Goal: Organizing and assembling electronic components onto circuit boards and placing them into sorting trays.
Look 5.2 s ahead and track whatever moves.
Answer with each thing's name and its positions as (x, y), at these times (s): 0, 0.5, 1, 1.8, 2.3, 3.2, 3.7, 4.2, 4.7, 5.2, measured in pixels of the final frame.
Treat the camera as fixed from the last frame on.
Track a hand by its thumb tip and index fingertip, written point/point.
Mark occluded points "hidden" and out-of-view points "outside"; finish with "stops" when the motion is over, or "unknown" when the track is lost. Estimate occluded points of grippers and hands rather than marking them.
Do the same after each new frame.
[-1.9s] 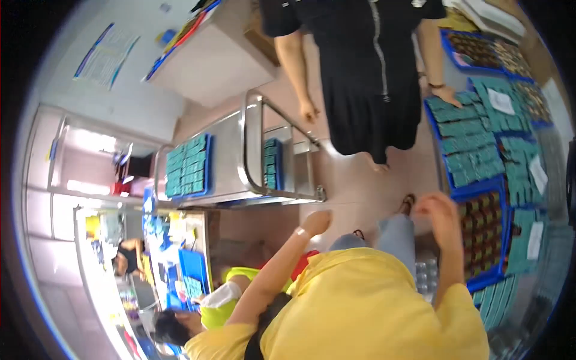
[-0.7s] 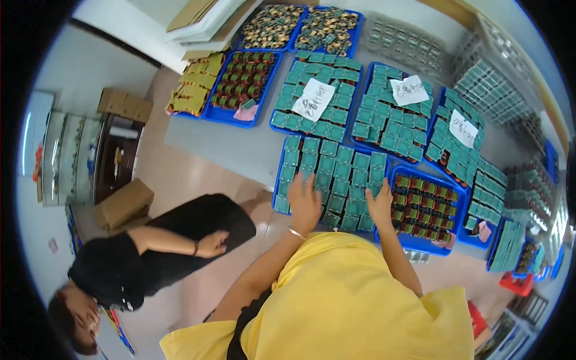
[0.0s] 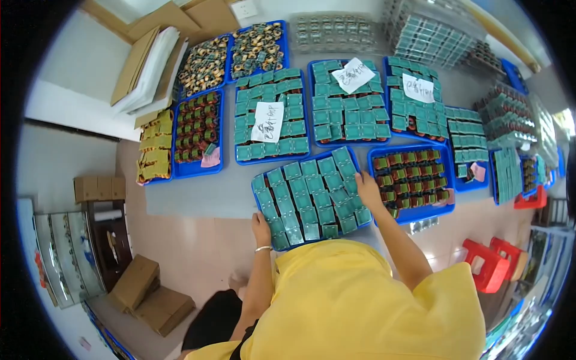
blue tray of green circuit boards: (311, 199) (310, 206) (373, 222) (504, 280) (535, 259) (556, 238) (550, 265) (541, 284) (544, 291) hidden
left hand: (259, 211)/(263, 217) (255, 216)/(258, 222) (284, 207)/(284, 215) (490, 227)/(486, 230) (528, 217)/(526, 218) (552, 212)/(551, 211) (548, 246)/(547, 245) (537, 265)/(537, 265) stops
right hand: (355, 176)/(363, 170) (350, 188)/(362, 181) (414, 211)/(420, 208) (503, 289)/(499, 291) (528, 271)/(525, 274) (547, 248)/(545, 251) (539, 277)/(537, 279) (530, 294)/(528, 296) (539, 292)/(538, 295) unknown

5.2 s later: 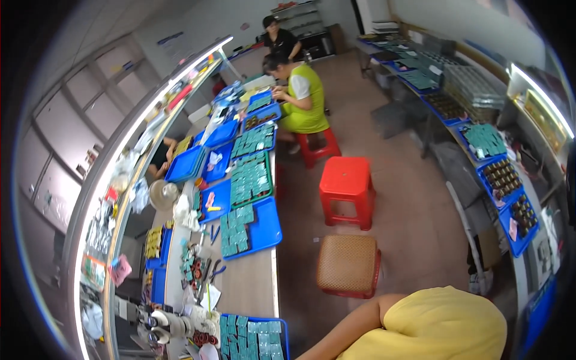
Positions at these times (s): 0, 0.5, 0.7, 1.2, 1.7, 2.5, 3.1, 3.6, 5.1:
blue tray of green circuit boards: hidden hidden (388, 32) (388, 32) (388, 32) (388, 32) (338, 60) (336, 66) (385, 178)
left hand: (308, 340)/(312, 335) (365, 269)/(366, 267) (384, 232)/(384, 231) (366, 147)/(366, 147) (363, 96)/(363, 96) (318, 49)/(322, 53) (320, 51)/(324, 57) (327, 61)/(333, 67) (425, 149)/(418, 156)
right hand: outside (472, 259)/(448, 277) (487, 170)/(468, 183) (399, 56)/(395, 61) (375, 70)/(373, 72) (351, 40)/(349, 43) (348, 52)/(348, 55) (343, 50)/(342, 53) (355, 146)/(355, 158)

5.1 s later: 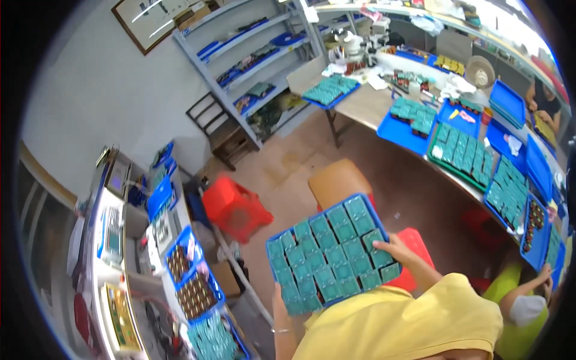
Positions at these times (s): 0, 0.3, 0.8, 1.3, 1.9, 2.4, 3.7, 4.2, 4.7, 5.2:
blue tray of green circuit boards: (331, 255) (307, 214) (323, 158) (353, 127) (355, 121) (364, 114) (363, 109) stops
empty blue plastic tray: (508, 99) (508, 99) (508, 99) (508, 99) (508, 99) (508, 99) (511, 109) (500, 110) (446, 113) (348, 89)
left hand: (276, 284)/(289, 279) (257, 236)/(269, 235) (276, 176)/(287, 177) (324, 145)/(330, 147) (333, 134)/(338, 138) (346, 123)/(354, 125) (336, 168)/(336, 175) (298, 139)/(298, 144) (303, 83)/(300, 83) (307, 83)/(319, 89)
right hand: (373, 244)/(370, 239) (341, 204)/(341, 202) (350, 143)/(349, 142) (366, 109)/(364, 114) (367, 105)/(367, 110) (375, 102)/(381, 105) (505, 121)/(508, 119) (501, 118)/(506, 116) (443, 145)/(448, 139) (362, 103)/(364, 101)

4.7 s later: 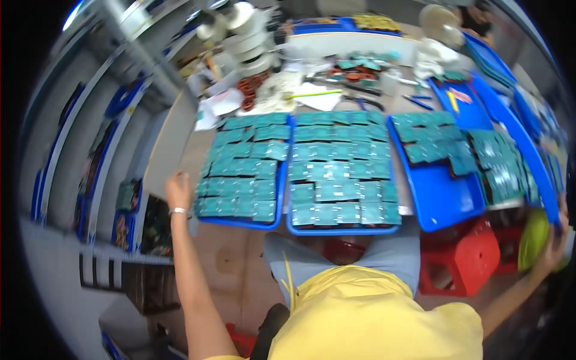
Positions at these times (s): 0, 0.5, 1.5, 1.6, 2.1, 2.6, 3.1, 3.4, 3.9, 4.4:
empty blue plastic tray: (522, 148) (400, 211) (182, 156) (182, 157) (191, 155) stops
black pouch with strap: (272, 328) (272, 328) (272, 328) (272, 328) (336, 330) (381, 324) (410, 317) (437, 315) (430, 309) (434, 318)
left hand: (185, 174)/(178, 172) (204, 201)/(244, 195) (171, 197)/(157, 198) (169, 199)/(155, 202) (192, 224)/(200, 216) outside (416, 277)/(422, 265) (394, 307)/(415, 288) (424, 309)/(426, 313) (455, 307)/(450, 305)
right hand: (553, 229)/(557, 221) (497, 263)/(500, 255) (430, 188)/(427, 173) (433, 197)/(430, 182) (296, 310)/(281, 305) (294, 335)/(277, 332) (483, 324)/(469, 331) (504, 347)/(487, 349) (450, 296)/(445, 285) (419, 311)/(408, 315)

